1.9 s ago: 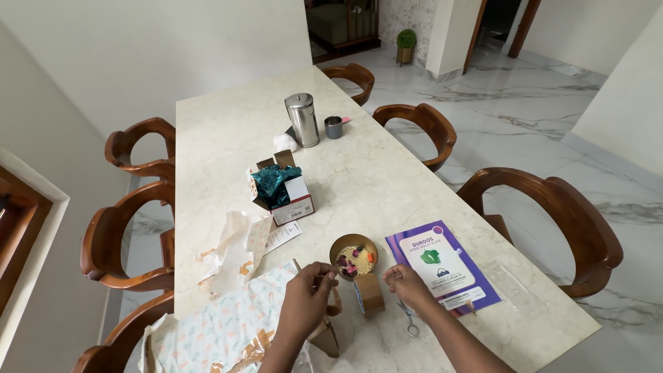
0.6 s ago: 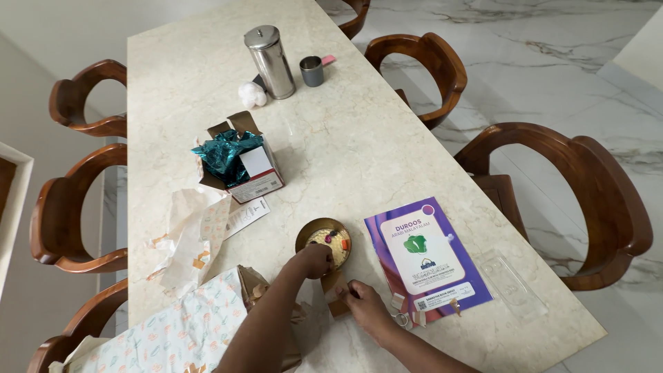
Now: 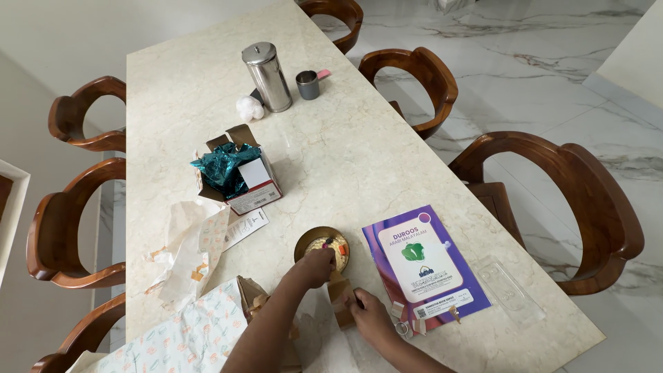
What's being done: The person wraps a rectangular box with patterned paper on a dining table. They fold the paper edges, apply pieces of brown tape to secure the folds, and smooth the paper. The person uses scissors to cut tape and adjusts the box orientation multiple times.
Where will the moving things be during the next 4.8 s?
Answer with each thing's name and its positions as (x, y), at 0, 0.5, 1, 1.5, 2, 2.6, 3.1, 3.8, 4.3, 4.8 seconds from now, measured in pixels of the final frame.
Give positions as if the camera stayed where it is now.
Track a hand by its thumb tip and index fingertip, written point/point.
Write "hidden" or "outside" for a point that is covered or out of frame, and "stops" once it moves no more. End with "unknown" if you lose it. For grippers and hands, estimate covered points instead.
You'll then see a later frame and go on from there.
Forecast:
small metal scissors: (402, 326) (402, 326) (402, 326) (385, 329) (379, 328) (374, 260) (350, 266) (342, 265) (339, 264) (344, 261)
left hand: (330, 270)/(329, 267) (327, 269)/(327, 268) (324, 263)/(329, 262) (320, 265)/(328, 263) (320, 265)/(323, 265) (317, 274)/(320, 265) (317, 273)/(324, 262) (316, 268)/(322, 260) (323, 281)/(323, 259) (322, 278)/(326, 249)
right hand: (348, 299)/(346, 302) (341, 296)/(348, 306) (347, 297)/(349, 307) (388, 346)/(386, 322) (392, 338)/(386, 323) (387, 274)/(373, 254) (359, 281)/(359, 266) (352, 274)/(351, 265) (348, 269)/(347, 263) (355, 273)/(357, 261)

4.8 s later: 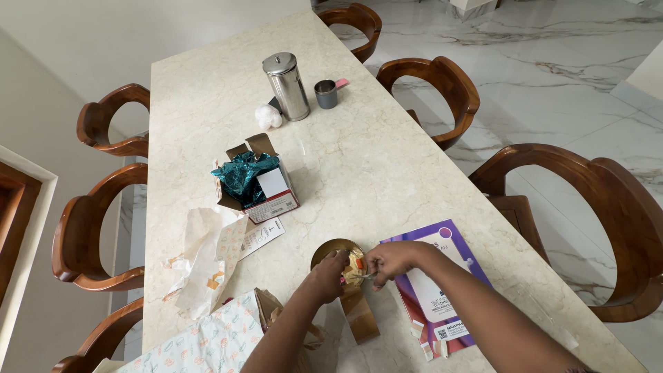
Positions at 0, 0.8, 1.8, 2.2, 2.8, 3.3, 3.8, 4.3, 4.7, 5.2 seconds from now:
small metal scissors: (365, 276) (434, 312) (414, 330) stops
small piece of brown tape: (349, 280) hidden (326, 271) (173, 326) outside outside outside outside outside outside
left hand: (341, 292)/(345, 262) (344, 286)/(348, 261) (307, 283)/(311, 266) (166, 342)/(171, 319) outside outside outside outside outside outside
right hand: (376, 289)/(378, 276) (426, 328)/(433, 316) (340, 289)/(343, 274) (166, 328)/(182, 311) outside outside outside outside outside outside

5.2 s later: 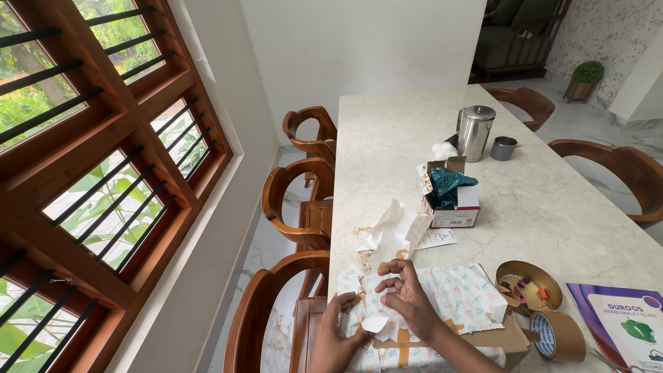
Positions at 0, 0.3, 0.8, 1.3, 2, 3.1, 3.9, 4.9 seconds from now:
small piece of brown tape: (383, 268) (384, 275) (394, 255) (375, 266) (357, 286) (378, 284) (363, 282) (373, 280)
left hand: (369, 331)/(353, 294) (368, 317)/(351, 298) (381, 327)/(356, 293) (369, 315)/(353, 296) (350, 351)/(346, 299) (346, 336)/(355, 308) outside/(337, 299) (361, 337)/(347, 292)
right hand: (382, 299)/(384, 266) (371, 311)/(385, 273) (377, 278)/(394, 255) (366, 303)/(377, 262) (356, 322)/(361, 283) (382, 288)/(381, 287) (363, 316)/(363, 282) (372, 299)/(374, 283)

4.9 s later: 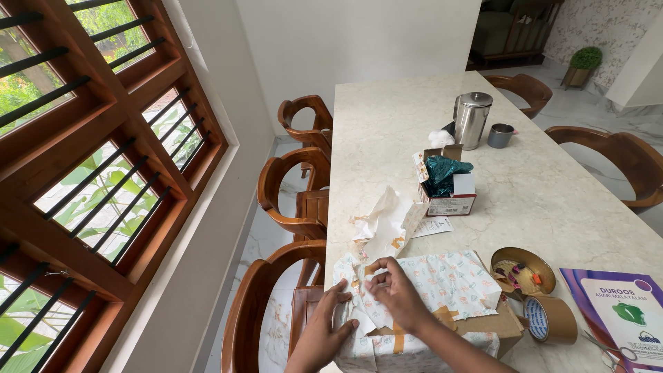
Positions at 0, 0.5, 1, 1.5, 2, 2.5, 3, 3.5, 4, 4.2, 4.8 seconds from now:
small piece of brown tape: (369, 269) (353, 295) (351, 294) (352, 295) (348, 296) (351, 297) (353, 292) (353, 292) (344, 297) stops
left hand: (357, 325)/(343, 282) (357, 324)/(338, 275) (359, 322)/(345, 287) (359, 327)/(347, 296) (359, 326)/(347, 290) (360, 326)/(347, 291) (359, 324)/(352, 291) (315, 299)/(323, 310) (325, 291)/(342, 291) (319, 287)/(332, 284) (322, 290)/(341, 291)
right hand: (367, 288)/(370, 272) (355, 285)/(360, 294) (351, 292)/(359, 296) (351, 296)/(359, 296) (352, 297)/(362, 285) (356, 287)/(371, 273) (367, 289)/(377, 277) (496, 251)/(494, 264) (491, 259)/(464, 269) (496, 263)/(469, 267) (514, 295)/(493, 291)

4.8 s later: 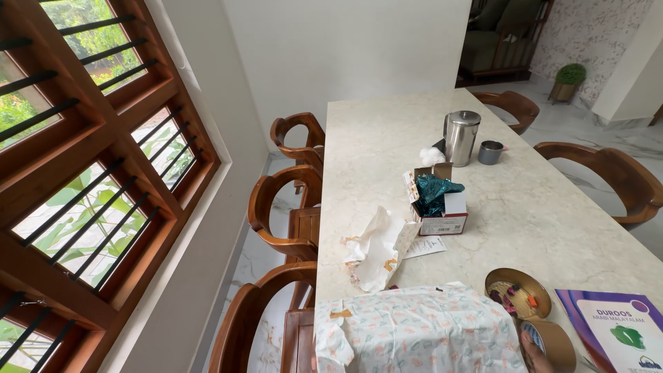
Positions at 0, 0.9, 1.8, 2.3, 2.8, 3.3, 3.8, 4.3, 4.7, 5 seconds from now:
box wrapped in patterned paper: (420, 334) (415, 348) (414, 344) (414, 348) (414, 347) (413, 336) stops
left hand: (312, 318)/(332, 317) (316, 325)/(343, 336) (321, 339)/(335, 336) (324, 336)/(320, 319) outside/(343, 342) (344, 312)/(324, 271) (336, 306)/(334, 289) (335, 294)/(330, 287) (338, 297)/(332, 287) (330, 299)/(337, 308)
right hand: (512, 321)/(490, 315) (489, 291)/(471, 309) (506, 299)/(496, 314) (498, 312)/(481, 320) (497, 310)/(481, 321) (417, 284)/(421, 263) (348, 297)/(333, 279) (341, 281)/(341, 283) (341, 296)/(345, 289) (350, 295)/(351, 296)

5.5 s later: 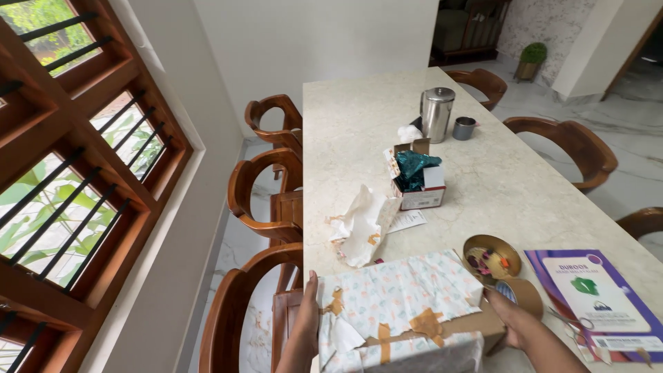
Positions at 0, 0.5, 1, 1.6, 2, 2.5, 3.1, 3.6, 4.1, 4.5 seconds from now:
small piece of brown tape: (334, 306) (341, 343) hidden hidden hidden hidden hidden hidden hidden hidden
left hand: (315, 274)/(338, 286) (304, 277)/(331, 291) (341, 331)/(330, 327) (337, 340)/(329, 325) (393, 313)/(388, 298) (494, 286)/(488, 285) (565, 304)/(546, 285) (524, 284)/(523, 280) (511, 305)/(508, 303) (512, 297)/(511, 297)
right hand: (482, 284)/(467, 304) (488, 281)/(461, 283) (486, 290)/(469, 294) (497, 267)/(487, 268) (436, 279)/(429, 283) (518, 281)/(511, 288) (565, 291)/(563, 288) (561, 270)/(554, 268) (570, 296)/(571, 291) (561, 322)/(559, 313)

